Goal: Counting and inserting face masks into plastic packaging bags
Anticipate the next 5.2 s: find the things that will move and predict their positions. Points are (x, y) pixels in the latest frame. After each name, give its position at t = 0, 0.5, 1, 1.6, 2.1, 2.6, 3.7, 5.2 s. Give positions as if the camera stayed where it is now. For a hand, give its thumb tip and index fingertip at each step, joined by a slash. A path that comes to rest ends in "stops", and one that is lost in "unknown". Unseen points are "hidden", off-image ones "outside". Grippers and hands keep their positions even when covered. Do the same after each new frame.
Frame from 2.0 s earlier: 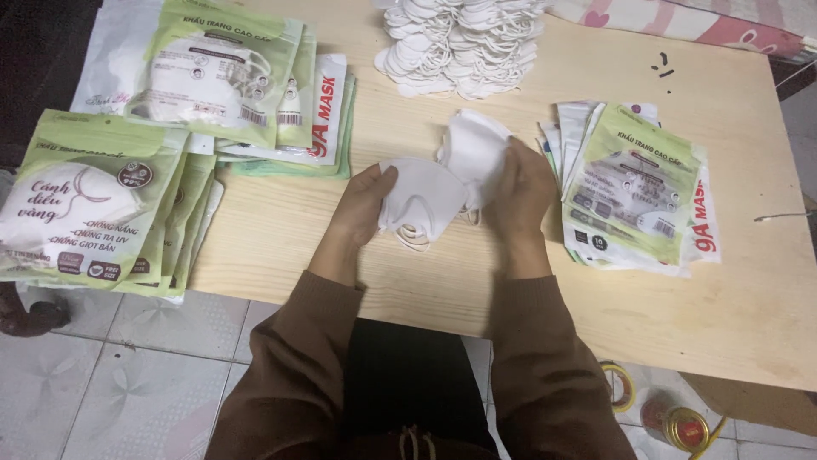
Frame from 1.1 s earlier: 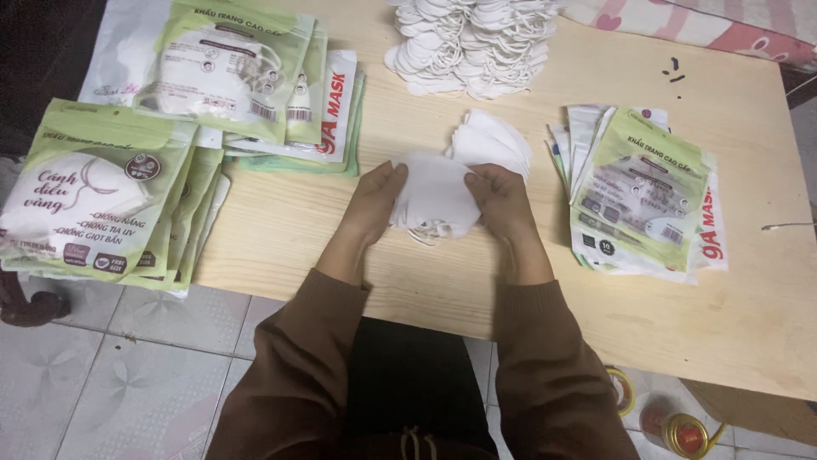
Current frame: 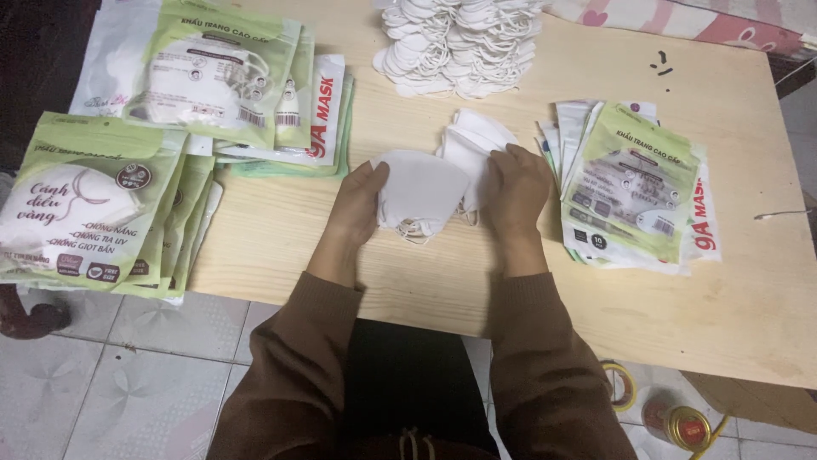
stack of white face masks: (419, 194) (410, 195) (423, 203) (423, 201) (421, 200) (417, 200) (425, 202) (427, 208)
white folded face mask: (475, 151) (450, 179) (426, 197) hidden hidden hidden hidden hidden
white folded face mask: hidden hidden (479, 145) (474, 150) (493, 145) (481, 170) hidden hidden
white folded face mask: hidden hidden hidden hidden hidden hidden (474, 149) (431, 198)
left hand: (385, 163)/(396, 158) (390, 165)/(398, 156) (401, 170)/(409, 162) (398, 170)/(407, 165) (394, 169)/(402, 166) (393, 167)/(400, 165) (399, 174)/(403, 163) (403, 170)/(411, 171)
right hand: (494, 161)/(494, 156) (475, 166)/(473, 160) (454, 181)/(452, 177) (478, 173)/(506, 144) (513, 147)/(519, 146) (493, 161)/(496, 156) (478, 176)/(506, 147) (456, 179)/(458, 174)

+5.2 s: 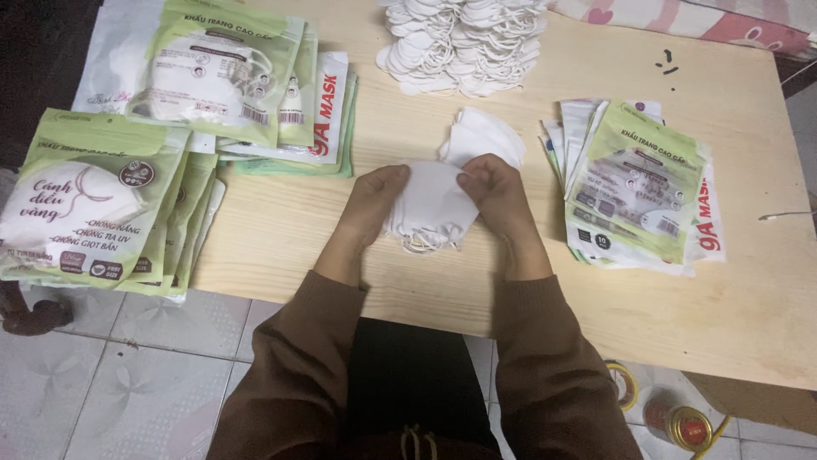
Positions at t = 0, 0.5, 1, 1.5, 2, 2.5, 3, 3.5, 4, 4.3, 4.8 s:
white folded face mask: (483, 141) (476, 148) (475, 151) (485, 148) (436, 198) hidden hidden hidden hidden hidden hidden
white folded face mask: hidden hidden hidden hidden (482, 138) (477, 145) (477, 148) (447, 188) (437, 198) hidden hidden
right hand: (460, 178)/(462, 172) (484, 169)/(511, 143) (499, 159)/(506, 153) (518, 142)/(521, 142) (462, 181)/(465, 175) (480, 175)/(505, 147) (488, 167)/(505, 145) (467, 172)/(470, 168) (468, 160)/(467, 155) (491, 167)/(516, 145) (495, 165)/(517, 147)

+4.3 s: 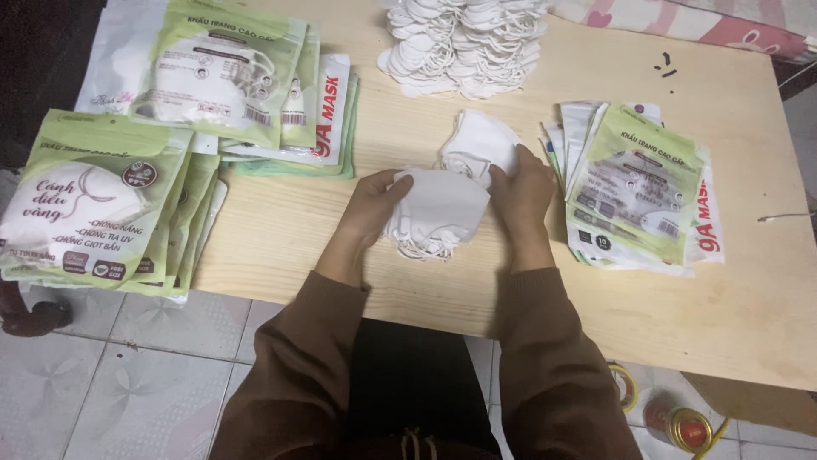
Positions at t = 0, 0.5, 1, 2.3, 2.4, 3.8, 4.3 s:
stack of white face masks: (435, 211) (434, 211) (435, 210) (429, 210) (431, 210) (418, 202) (421, 189)
white folded face mask: (481, 143) (483, 142) (481, 145) (481, 147) (461, 165) hidden hidden
left hand: (412, 177)/(417, 173) (410, 178)/(416, 174) (411, 178)/(415, 173) (410, 176)/(414, 174) (405, 172)/(411, 171) (359, 152)/(398, 153) (368, 162)/(390, 165)
right hand: (493, 170)/(518, 149) (497, 168)/(519, 151) (507, 167)/(516, 166) (492, 172)/(503, 150) (482, 177)/(487, 159) (430, 219)/(433, 182) (422, 215)/(440, 162)

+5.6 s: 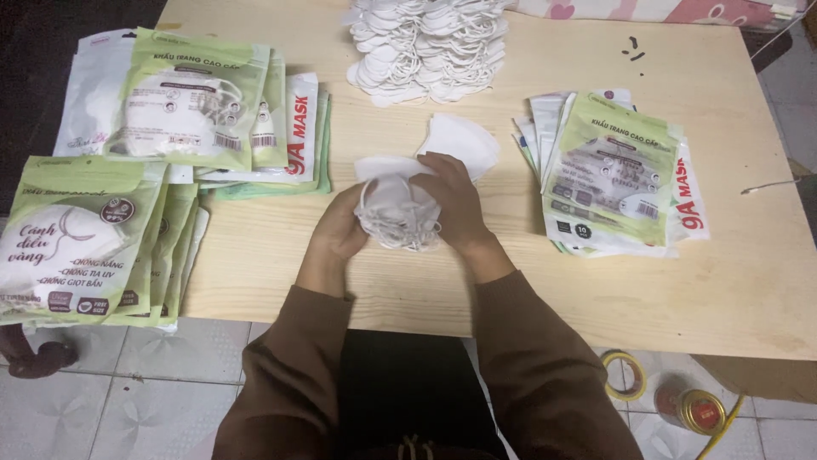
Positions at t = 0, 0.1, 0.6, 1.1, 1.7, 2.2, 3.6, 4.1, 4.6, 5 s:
stack of white face masks: (396, 202) (396, 198) (407, 213) (383, 206) (377, 211) (380, 210) stops
left hand: (378, 180)/(394, 176) (377, 181)/(385, 172) (394, 198)/(389, 175) (343, 161)/(373, 162) (347, 160)/(376, 182) (351, 155)/(387, 168) stops
right hand: (407, 212)/(412, 180) (416, 188)/(420, 161) (413, 211)/(415, 190) (377, 221)/(387, 197) (394, 215)/(389, 199) (400, 202)/(389, 191) (400, 214)/(394, 190) (388, 222)/(385, 188) (398, 205)/(388, 185) (390, 221)/(386, 185)

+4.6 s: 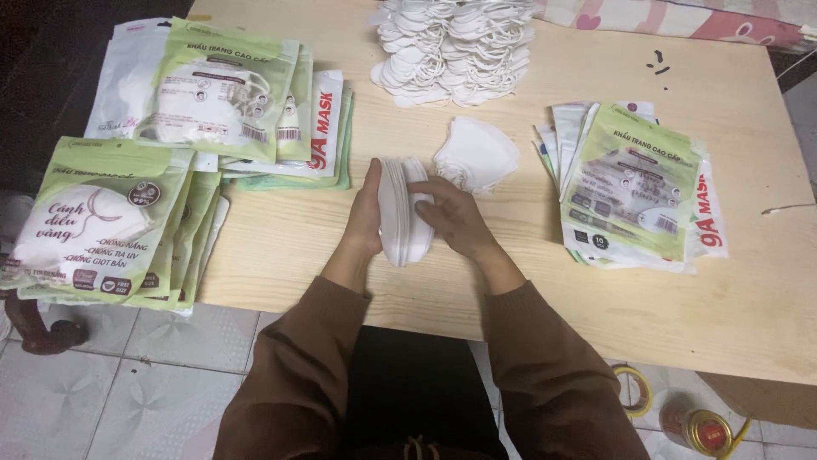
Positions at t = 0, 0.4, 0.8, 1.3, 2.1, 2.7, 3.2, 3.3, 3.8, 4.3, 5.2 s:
stack of white face masks: (403, 211) (404, 211) (404, 211) (403, 211) (406, 212) (407, 211) (407, 211) (407, 211) (410, 217) (434, 182) (419, 183)
left hand: (378, 160)/(408, 174) (380, 156)/(412, 172) (379, 159)/(407, 176) (379, 157)/(410, 175) (384, 157)/(411, 173) (383, 158)/(413, 174) (382, 158)/(412, 169) (380, 159)/(412, 171) (383, 164)/(396, 177) (438, 210)/(427, 189) (494, 206)/(490, 197)
right hand: (419, 206)/(410, 186) (410, 221)/(408, 186) (418, 202)/(408, 181) (416, 208)/(413, 178) (410, 219)/(411, 182) (410, 215)/(411, 178) (409, 216)/(407, 177) (405, 224)/(407, 176) (411, 215)/(423, 154) (454, 184)/(467, 163) (429, 209)/(430, 186)

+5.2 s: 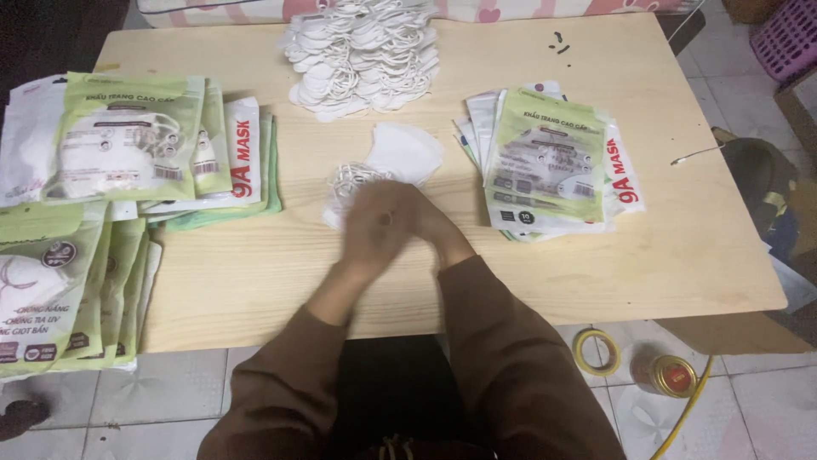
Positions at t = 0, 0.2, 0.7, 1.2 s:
left hand: (411, 206)/(404, 199) (492, 206)/(491, 196) (520, 208)/(531, 192) (525, 209)/(531, 207)

